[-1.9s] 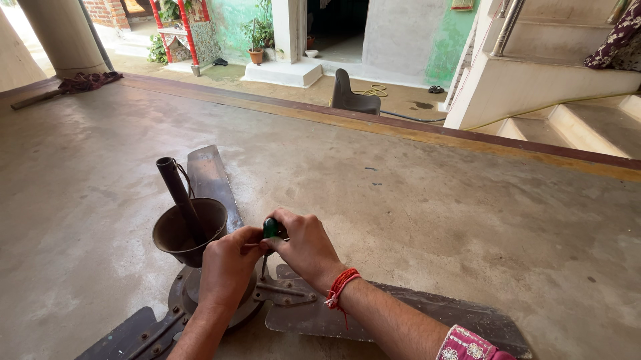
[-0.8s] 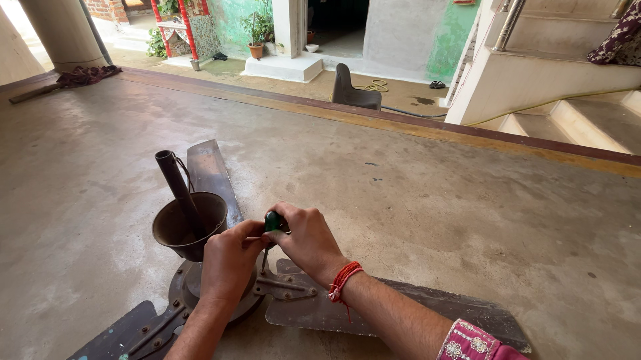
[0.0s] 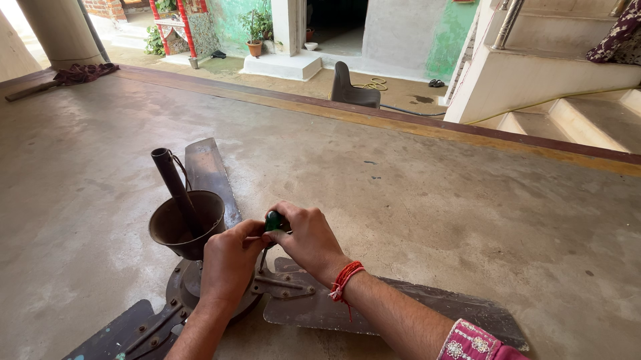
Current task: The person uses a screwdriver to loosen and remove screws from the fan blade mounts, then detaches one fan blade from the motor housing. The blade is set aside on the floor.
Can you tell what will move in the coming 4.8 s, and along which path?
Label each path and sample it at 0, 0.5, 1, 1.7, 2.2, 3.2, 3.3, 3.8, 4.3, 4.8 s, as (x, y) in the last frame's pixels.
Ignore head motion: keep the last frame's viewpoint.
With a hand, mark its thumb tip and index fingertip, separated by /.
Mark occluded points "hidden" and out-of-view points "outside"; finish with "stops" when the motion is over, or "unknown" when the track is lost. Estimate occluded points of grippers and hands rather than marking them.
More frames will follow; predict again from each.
right hand: (266, 236)/(271, 222) (269, 234)/(273, 222) (250, 230)/(262, 206) (261, 230)/(252, 202) (253, 225)/(258, 210) (257, 226)/(267, 214) (258, 225)/(264, 212) (258, 229)/(265, 208) (255, 229)/(259, 213) (254, 235)/(258, 212)

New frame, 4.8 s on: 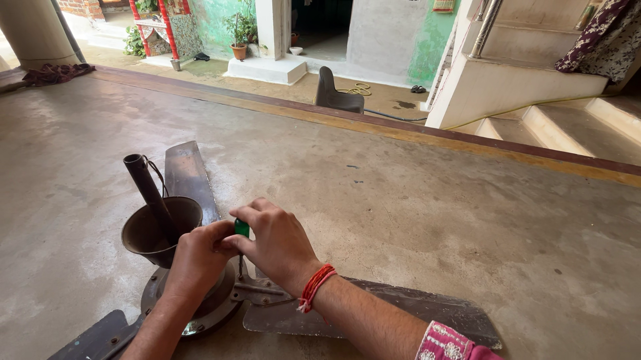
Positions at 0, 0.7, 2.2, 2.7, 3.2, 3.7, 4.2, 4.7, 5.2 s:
green-handled screwdriver: (241, 240) (241, 244) (239, 241) (239, 243) (236, 244) (241, 244) (240, 244) (231, 241) (215, 260)
left hand: (240, 245)/(237, 228) (245, 244)/(237, 230) (242, 245)/(233, 230) (243, 247)/(238, 225) (242, 250)/(228, 237) (241, 249)/(239, 234) (245, 251)/(233, 241) (231, 250)/(227, 231) (221, 265)/(218, 246)
right hand: (231, 241)/(235, 217) (235, 238)/(227, 224) (223, 248)/(242, 225) (234, 232)/(230, 222) (229, 241)/(234, 226) (253, 230)/(235, 224) (228, 243)/(240, 231) (220, 236)/(224, 222) (240, 274)/(245, 261)

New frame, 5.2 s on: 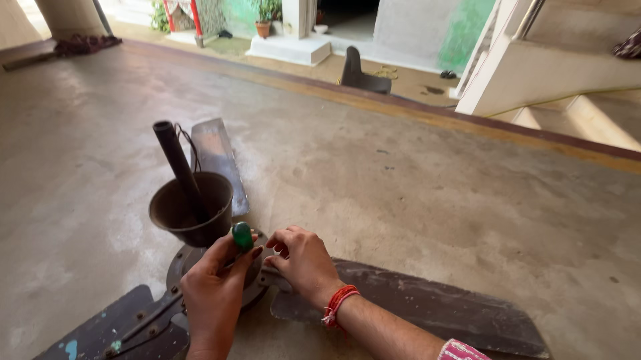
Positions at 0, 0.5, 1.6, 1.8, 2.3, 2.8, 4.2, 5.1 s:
green-handled screwdriver: (243, 245) (232, 246) (228, 245) (229, 244) (227, 243) (231, 243) (222, 243) (228, 242)
left hand: (249, 251)/(246, 231) (239, 253)/(231, 233) (233, 253)/(222, 229) (233, 251)/(223, 232) (232, 253)/(226, 233) (233, 254)/(228, 235) (227, 251)/(223, 233) (229, 251)/(224, 231)
right hand: (267, 261)/(272, 247) (261, 268)/(268, 257) (273, 261)/(269, 268) (271, 265)/(267, 268) (263, 262)/(273, 261) (270, 261)/(266, 266) (260, 264)/(272, 271) (271, 259)/(266, 264)

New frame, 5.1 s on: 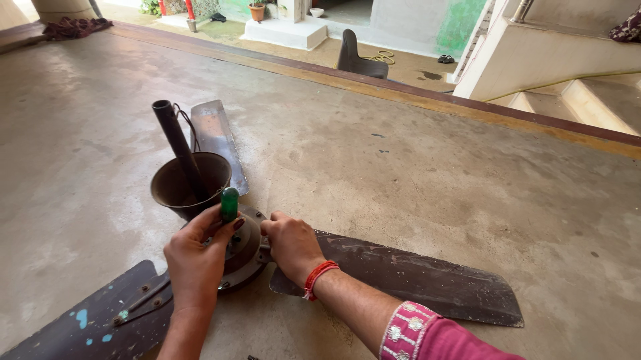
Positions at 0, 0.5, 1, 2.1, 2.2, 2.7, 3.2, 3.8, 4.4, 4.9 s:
green-handled screwdriver: (229, 215) (222, 247) (184, 328) (192, 354) (193, 353) (196, 353) (200, 349) (204, 352) (198, 351) (273, 287)
left hand: (231, 224)/(226, 206) (228, 249)/(226, 229) (192, 331)/(189, 314) (197, 353)/(193, 343) (198, 353)/(194, 343) (203, 354)/(199, 344) (209, 352)/(204, 342) (216, 354)/(210, 340) (204, 358)/(198, 339) (278, 295)/(265, 255)
right hand: (270, 233)/(265, 238) (271, 284)/(262, 284) (272, 317)/(265, 312) outside/(271, 359) outside/(271, 359) outside/(271, 359) outside outside/(274, 357) outside/(285, 328) (274, 317)/(274, 247)

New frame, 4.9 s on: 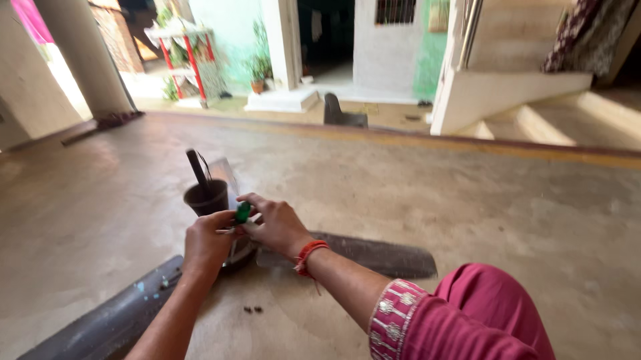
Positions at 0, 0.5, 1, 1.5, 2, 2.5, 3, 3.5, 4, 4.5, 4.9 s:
green-handled screwdriver: (240, 222) (246, 206) (245, 188) (266, 180) (266, 175) (261, 197) (239, 239) (241, 273) (250, 272) (250, 302) (259, 321)
dark brown metal fan blade: (351, 257) (351, 257) (351, 257) (351, 257) (351, 257) (351, 257) (351, 257) (333, 256) stops
left hand: (244, 230)/(238, 214) (255, 208)/(247, 197) (250, 199)/(248, 191) (266, 189)/(264, 181) (268, 183)/(266, 175) (263, 206)/(260, 199) (240, 248)/(238, 234) (244, 271)/(243, 272) (251, 270)/(251, 272) (245, 300)/(244, 305) (256, 311)/(250, 326)
right hand: (239, 227)/(238, 200) (246, 205)/(249, 185) (248, 188)/(247, 177) (267, 180)/(264, 171) (266, 180)/(267, 180) (261, 203)/(268, 199) (267, 261)/(263, 225) (307, 295)/(293, 233) (312, 297)/(298, 236) (313, 298)/(302, 242) (305, 296)/(295, 238)

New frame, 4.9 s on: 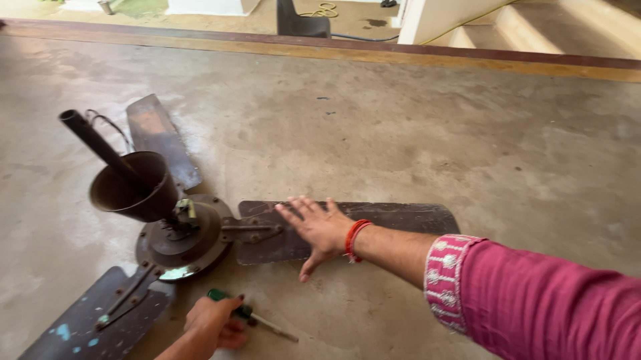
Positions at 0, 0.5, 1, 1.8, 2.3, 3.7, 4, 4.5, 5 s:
dark brown metal fan blade: (344, 231) (343, 234) (343, 230) (342, 231) (340, 230) (359, 211) (393, 206) (443, 211) (430, 211)
left hand: (240, 299)/(235, 317) (242, 260)/(222, 281) (245, 250)/(237, 260) (243, 248)/(239, 257) (251, 243)/(235, 250) (259, 228)/(244, 231) (292, 223)/(273, 213) (342, 231)/(327, 219) (331, 227)/(313, 218)
right hand: (306, 285)/(279, 207) (314, 288)/(284, 209) (326, 273)/(302, 197) (330, 269)/(307, 201) (333, 266)/(312, 201) (366, 247)/(333, 182) (393, 242)/(364, 173) (441, 248)/(414, 180) (428, 248)/(403, 181)

